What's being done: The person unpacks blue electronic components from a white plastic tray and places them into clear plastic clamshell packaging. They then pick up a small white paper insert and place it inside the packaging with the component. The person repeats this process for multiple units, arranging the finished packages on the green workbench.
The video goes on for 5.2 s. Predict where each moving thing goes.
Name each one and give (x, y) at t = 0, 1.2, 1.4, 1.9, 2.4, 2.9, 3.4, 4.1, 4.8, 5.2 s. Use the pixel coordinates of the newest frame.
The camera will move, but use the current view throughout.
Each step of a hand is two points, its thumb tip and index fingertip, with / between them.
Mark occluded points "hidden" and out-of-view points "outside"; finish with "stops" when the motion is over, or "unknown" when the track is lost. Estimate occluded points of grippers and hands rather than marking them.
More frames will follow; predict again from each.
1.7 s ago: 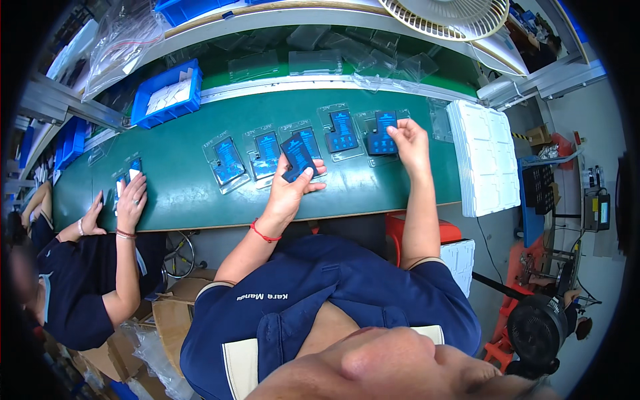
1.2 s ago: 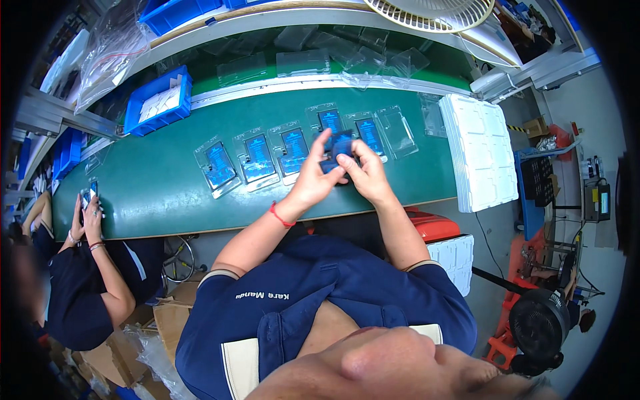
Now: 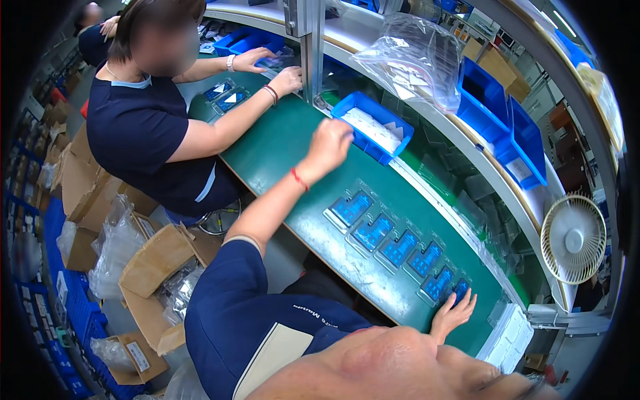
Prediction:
clear plastic clamshell lid: hidden (349, 157) (342, 165) (348, 193) (378, 226) (375, 222) (376, 211) (341, 214) (297, 124) (318, 170)
left hand: (350, 137)/(350, 132) (332, 136)/(336, 135) (324, 151)/(334, 145) (340, 186)/(348, 186) (333, 176)/(335, 177) (353, 188)/(339, 183) (359, 190)/(350, 189) (339, 216)/(341, 203) (294, 115)/(294, 104) (318, 158)/(320, 150)
right hand: (454, 296)/(472, 290) (361, 203)/(367, 162) (340, 199)/(352, 154) (339, 203)/(356, 174) (372, 224)/(405, 215) (359, 219)/(395, 214) (376, 218)/(408, 209) (359, 232)/(374, 210) (362, 252)/(366, 249) (369, 248)/(370, 247)

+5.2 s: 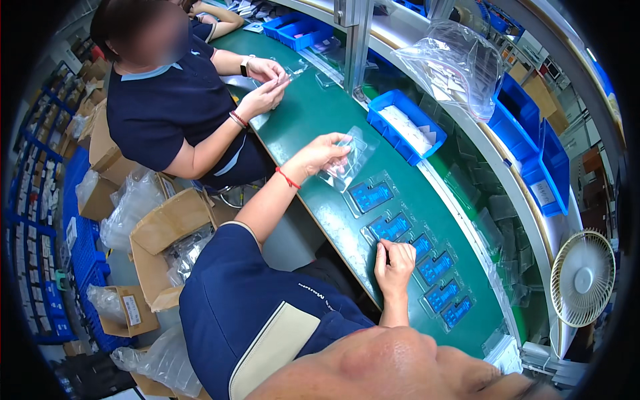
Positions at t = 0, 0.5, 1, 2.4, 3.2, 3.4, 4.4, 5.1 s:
clear plastic clamshell lid: (347, 159) (342, 165) (341, 167) (336, 150) (337, 150) (335, 145) (332, 146) (366, 181)
left hand: (350, 147)/(353, 140) (340, 155)/(343, 149) (340, 157)/(342, 153) (337, 144)/(336, 132) (334, 138)/(331, 132) (330, 135)/(328, 130) (326, 136)/(325, 131) (362, 170)/(361, 167)
right hand: (382, 245)/(384, 244) (380, 246)/(381, 247) (378, 247)/(379, 248) (329, 167)/(345, 145) (412, 269)/(420, 263) (418, 275)/(423, 270) outside (377, 206)/(413, 181)

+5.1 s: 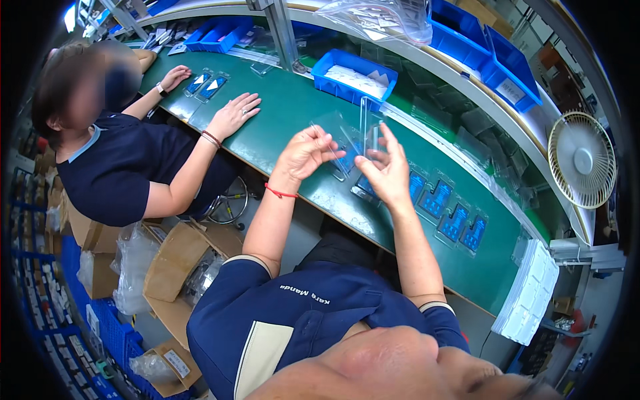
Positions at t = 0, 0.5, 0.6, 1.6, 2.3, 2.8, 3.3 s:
clear plastic clamshell lid: (336, 143) (328, 136) (322, 135) (347, 152) (350, 149) (350, 147) (274, 77)
clear plastic clamshell lid: (371, 132) (392, 162) (389, 173) (374, 181) (375, 181) (374, 179) (344, 143)
left hand: (328, 134)/(326, 132) (314, 137)/(309, 115) (312, 137)/(303, 114) (342, 135)/(339, 130) (345, 136)/(342, 129) (343, 137)/(344, 130) (259, 63)/(257, 61)
right hand: (357, 162)/(382, 125) (411, 183)/(411, 142) (415, 184)/(405, 147) (383, 171)/(366, 166) (388, 170)/(368, 165) (401, 174)/(370, 159) (373, 146)/(345, 112)

